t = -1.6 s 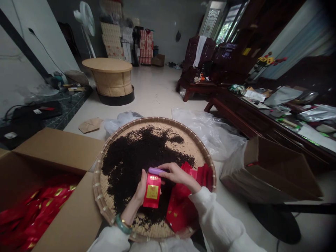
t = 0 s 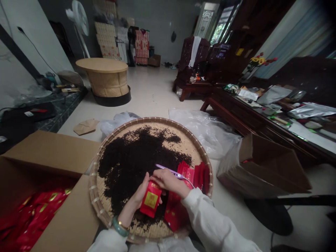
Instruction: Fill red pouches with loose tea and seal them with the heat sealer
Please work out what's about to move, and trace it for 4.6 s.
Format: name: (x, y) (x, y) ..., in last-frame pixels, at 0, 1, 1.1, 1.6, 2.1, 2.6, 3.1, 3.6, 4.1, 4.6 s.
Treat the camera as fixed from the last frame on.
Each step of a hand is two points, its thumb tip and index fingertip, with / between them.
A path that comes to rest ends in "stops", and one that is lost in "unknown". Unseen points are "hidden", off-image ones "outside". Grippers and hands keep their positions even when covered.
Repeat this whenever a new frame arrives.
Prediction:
red pouch with gold label: hidden hidden hidden (177, 176) (156, 185) (155, 190) (158, 187) (155, 191) (154, 194) (140, 187)
left hand: (148, 171)/(162, 186) (74, 176)/(105, 152) (93, 169)/(117, 152) (153, 171)/(160, 168) (159, 179)/(158, 179) (160, 181)/(160, 183) (152, 183)/(156, 185) (155, 188)/(159, 180) (157, 190)/(163, 183) (133, 172)/(146, 177)
right hand: (149, 179)/(155, 182) (190, 174)/(189, 173) (189, 174)/(188, 175) (184, 171)/(186, 174) (162, 172)/(157, 162) (158, 178)/(158, 180) (155, 196)/(156, 196) (153, 198)/(150, 203) (152, 201)/(157, 206) (159, 164)/(167, 146)

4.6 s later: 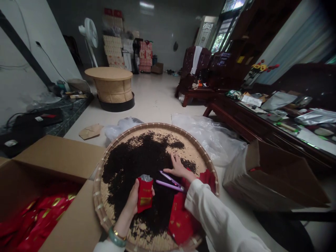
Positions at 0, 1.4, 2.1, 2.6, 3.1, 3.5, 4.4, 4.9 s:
red pouch with gold label: (145, 195) (143, 195) (143, 192) (144, 179) (142, 180) (146, 189) (140, 179) (135, 177)
handful of loose dark tea: hidden hidden (155, 164) (159, 162) (147, 170) hidden hidden hidden
left hand: (138, 178)/(151, 184) (136, 184)/(148, 184) (137, 183)/(146, 179) (147, 177)/(143, 172) (147, 178)/(143, 170) (138, 178)/(147, 168) (132, 173)/(146, 179) (126, 174)/(141, 174)
right hand: (164, 171)/(171, 152) (137, 182)/(136, 182) (159, 154)/(153, 155) (160, 151)/(158, 153) (160, 153)/(146, 158) (147, 187)/(148, 183) (156, 170)/(152, 170) (146, 208)/(144, 208)

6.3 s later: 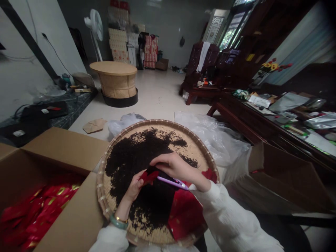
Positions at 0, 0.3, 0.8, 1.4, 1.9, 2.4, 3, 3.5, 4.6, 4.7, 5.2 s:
purple heat sealer: (173, 182) (173, 182) (173, 182) (173, 182) (173, 182) (173, 182) (171, 177) (173, 172) (166, 171) stops
red pouch with gold label: (149, 177) (147, 179) (152, 181) (153, 184) (152, 182) (154, 184) (151, 181) (151, 181) (157, 189) stops
left hand: (143, 180)/(151, 173) (140, 174)/(148, 174) (147, 172)/(157, 180) (153, 174)/(159, 177) (153, 168)/(157, 173) (159, 174)/(159, 176) (157, 174)/(156, 173) (158, 177)/(157, 174) (167, 187)/(165, 183) (167, 186)/(164, 182) (162, 179)/(163, 174)
right hand: (156, 165)/(148, 166) (152, 168)/(149, 163) (153, 178)/(157, 176) (154, 169)/(158, 175) (166, 156)/(164, 154) (157, 171)/(158, 171) (167, 172)/(166, 170) (172, 178)/(172, 170) (164, 175)/(164, 173) (165, 177)/(165, 174) (163, 177)/(165, 177)

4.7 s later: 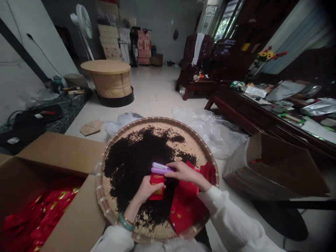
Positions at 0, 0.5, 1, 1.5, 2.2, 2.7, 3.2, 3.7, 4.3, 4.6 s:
purple heat sealer: (164, 169) (163, 172) (160, 173) (162, 173) (163, 166) (161, 169) (167, 162) (169, 166) stops
red pouch with gold label: (157, 187) (158, 187) (156, 192) (157, 193) (155, 185) (155, 187) (155, 186) (156, 191) (154, 183) (89, 173)
left hand: (165, 184)/(163, 179) (161, 177)/(162, 172) (154, 170)/(158, 170) (154, 170)/(158, 171) (149, 167)/(163, 177) (150, 167)/(163, 177) (151, 168)/(164, 178) (154, 171)/(163, 184) (151, 169)/(161, 177) (67, 178)/(91, 152)
right hand: (163, 175)/(163, 172) (161, 175)/(163, 175) (156, 174)/(160, 175) (157, 174)/(159, 174) (159, 166)/(160, 170) (157, 169)/(158, 169) (162, 163)/(162, 159) (155, 172)/(159, 176) (169, 161)/(167, 169) (181, 195)/(176, 189)

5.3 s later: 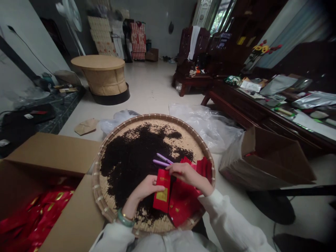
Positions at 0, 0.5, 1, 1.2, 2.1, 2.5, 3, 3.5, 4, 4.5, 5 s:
red pouch with gold label: (162, 190) (161, 187) (153, 188) (152, 188) (158, 185) (157, 190) (156, 193) (148, 190) (140, 185) (137, 183) (140, 183)
left hand: (168, 190)/(168, 186) (166, 183)/(163, 181) (156, 172)/(163, 179) (159, 176)/(161, 179) (156, 179)/(157, 182) (159, 184)/(162, 178) (158, 183)/(163, 186) (152, 175)/(157, 180) (137, 166)/(146, 171) (132, 165)/(142, 169) (134, 168)/(146, 170)
right hand: (171, 172)/(169, 177) (160, 173)/(158, 170) (161, 177)/(163, 182) (161, 179)/(164, 183) (155, 185)/(159, 191) (153, 193)/(161, 198) (154, 192)/(165, 199) (148, 185)/(152, 192) (160, 184)/(161, 168) (146, 192)/(147, 167) (150, 177)/(152, 175)

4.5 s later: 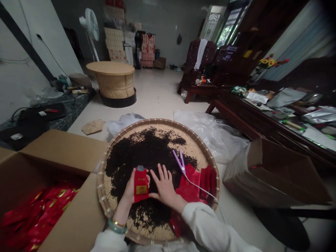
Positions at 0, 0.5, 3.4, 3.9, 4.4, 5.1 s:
red pouch with gold label: (141, 185) (144, 187) (152, 183) (156, 183) stops
left hand: (137, 167)/(146, 172) (139, 170)/(150, 173) (148, 169)/(156, 172) (155, 172)/(161, 174) (161, 177)/(163, 177) (156, 172)/(165, 181)
right hand: (148, 196)/(151, 171) (153, 181)/(155, 179) (165, 168)/(163, 164) (159, 173)/(164, 178) (163, 180)/(159, 176) (166, 185)/(164, 184)

